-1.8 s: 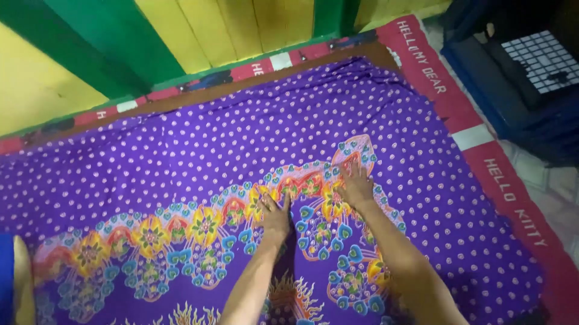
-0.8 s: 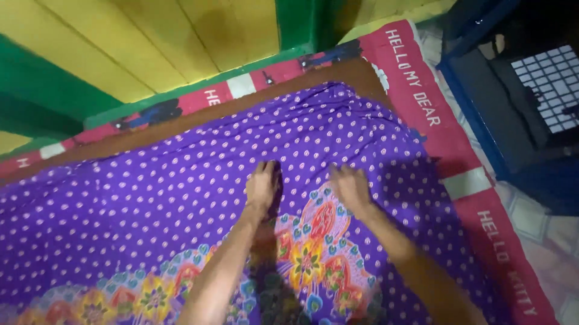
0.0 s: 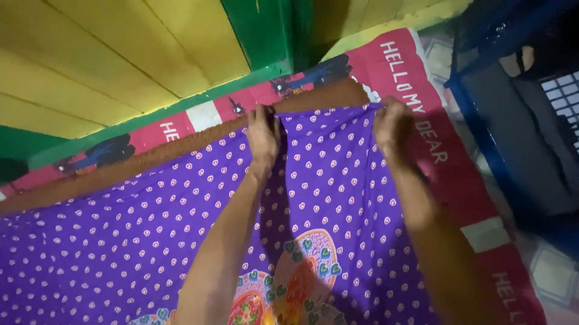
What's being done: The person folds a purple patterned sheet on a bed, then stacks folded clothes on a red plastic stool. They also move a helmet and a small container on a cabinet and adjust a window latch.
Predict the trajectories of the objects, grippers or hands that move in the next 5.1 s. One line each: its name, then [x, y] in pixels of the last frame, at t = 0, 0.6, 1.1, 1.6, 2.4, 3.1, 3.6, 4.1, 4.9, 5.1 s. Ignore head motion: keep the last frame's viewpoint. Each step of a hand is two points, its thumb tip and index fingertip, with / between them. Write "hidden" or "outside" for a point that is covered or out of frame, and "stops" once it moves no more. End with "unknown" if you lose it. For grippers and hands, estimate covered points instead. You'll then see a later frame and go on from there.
purple patterned sheet: [235, 257] [235, 250] [245, 241] [252, 227] [259, 226] [250, 277] outside outside outside outside
left hand: [276, 119]/[269, 113] [302, 143]/[296, 114] [299, 144]/[314, 115] [299, 147]/[317, 114] [301, 141]/[316, 113] [354, 230]/[353, 202] [370, 303]/[365, 269] outside/[382, 318] outside outside
right hand: [382, 112]/[379, 108] [334, 145]/[342, 137] [362, 98]/[366, 102] [374, 96]/[371, 88] [378, 108]/[382, 106] [431, 226]/[428, 226] [469, 312]/[469, 301] [444, 321]/[458, 300] outside outside

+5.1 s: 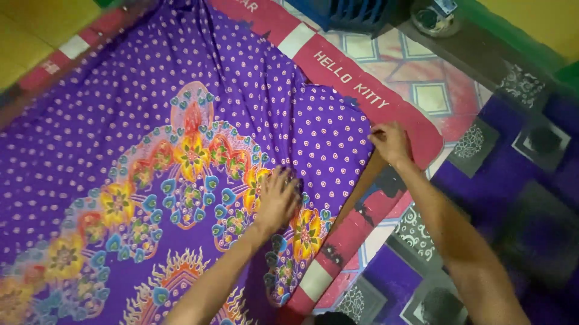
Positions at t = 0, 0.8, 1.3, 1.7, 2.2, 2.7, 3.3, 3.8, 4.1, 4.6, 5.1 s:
purple patterned sheet: [145, 199] [149, 200] [148, 201] [143, 203] [139, 208] [140, 214] [145, 208] [160, 195] [173, 184] [177, 184] [172, 183]
left hand: [299, 196]/[299, 180] [303, 194]/[295, 171] [306, 195]/[298, 171] [304, 195]/[295, 171] [293, 199]/[282, 174] [289, 208]/[278, 179] [307, 223]/[312, 204] [343, 185]/[344, 170] [345, 192]/[348, 168] stops
right hand: [368, 137]/[369, 131] [372, 142]/[384, 128] [379, 143]/[382, 145] [383, 157]/[391, 146] [393, 155]/[404, 148] [338, 190]/[335, 172] [395, 147]/[398, 139] [387, 147]/[382, 142] [369, 145]/[379, 126] [402, 129]/[411, 120] [388, 145]/[391, 135]

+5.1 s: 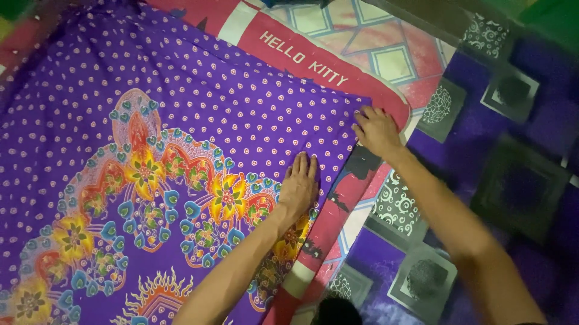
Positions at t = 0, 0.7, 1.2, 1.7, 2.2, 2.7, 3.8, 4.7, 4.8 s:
purple patterned sheet: [122, 212] [123, 236] [123, 236] [123, 236] [146, 258] [136, 258] [130, 241] [117, 249] [111, 249]
left hand: [315, 187]/[313, 158] [258, 212]/[254, 193] [234, 243]/[227, 239] [162, 301]/[150, 278] outside outside outside outside outside
right hand: [353, 126]/[354, 115] [331, 177]/[323, 150] [234, 217]/[224, 201] [218, 237]/[208, 232] [231, 280]/[209, 276] [186, 313]/[182, 309] outside outside outside

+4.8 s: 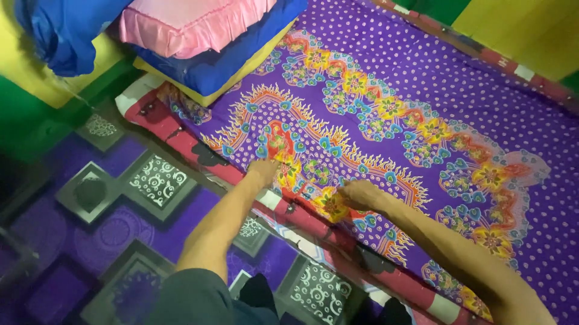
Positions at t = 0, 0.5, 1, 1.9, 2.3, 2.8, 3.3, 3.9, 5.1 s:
purple patterned sheet: [394, 144] [391, 139] [356, 118] [356, 117] [370, 133] [361, 129] [358, 129] [349, 123] [352, 133]
left hand: [269, 176]/[276, 166] [289, 173]/[288, 174] [223, 173]/[220, 175] [216, 152]/[219, 155] [220, 153]/[223, 156] [209, 145]/[215, 142] [207, 142]/[211, 138] [181, 123]/[175, 127] [169, 108]/[154, 102]
right hand: [344, 204]/[344, 197] [304, 183]/[307, 178] [262, 140]/[263, 140] [279, 150]/[278, 144] [273, 149]/[272, 144] [258, 151]/[257, 149] [252, 158]/[251, 157] [232, 175]/[235, 167] [224, 171]/[223, 166]

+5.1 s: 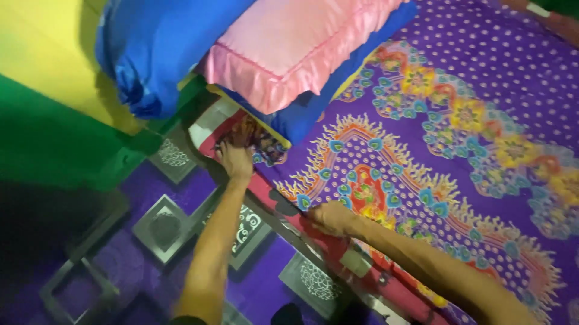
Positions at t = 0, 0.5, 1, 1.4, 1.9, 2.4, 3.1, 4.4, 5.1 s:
purple patterned sheet: [461, 176] [484, 178] [510, 188] [504, 191] stops
left hand: [250, 144]/[233, 136] [276, 183]/[283, 172] [306, 194]/[310, 186] [316, 193]/[329, 175] [324, 191]/[334, 162] [398, 194]/[412, 162] outside outside unknown
right hand: [311, 227]/[308, 219] [334, 241]/[328, 227] [374, 216]/[375, 210] [404, 201]/[390, 182] [400, 201]/[390, 177] [447, 210]/[452, 183] outside outside outside

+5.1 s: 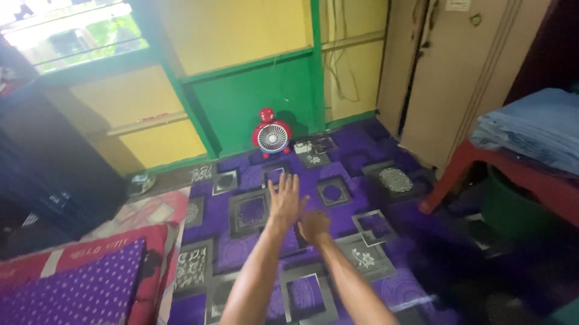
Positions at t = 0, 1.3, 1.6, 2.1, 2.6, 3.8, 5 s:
stack of folded blue jeans: [538, 128] [538, 128] [538, 128] [559, 141] [549, 170] [558, 175] outside
left hand: [307, 199]/[296, 177] [482, 203]/[471, 182] [517, 159]/[495, 147] [523, 98]/[509, 101] [533, 107]/[509, 114] [539, 96]/[524, 96] outside
right hand: [297, 221]/[307, 222] [509, 235]/[516, 232] outside outside outside outside outside

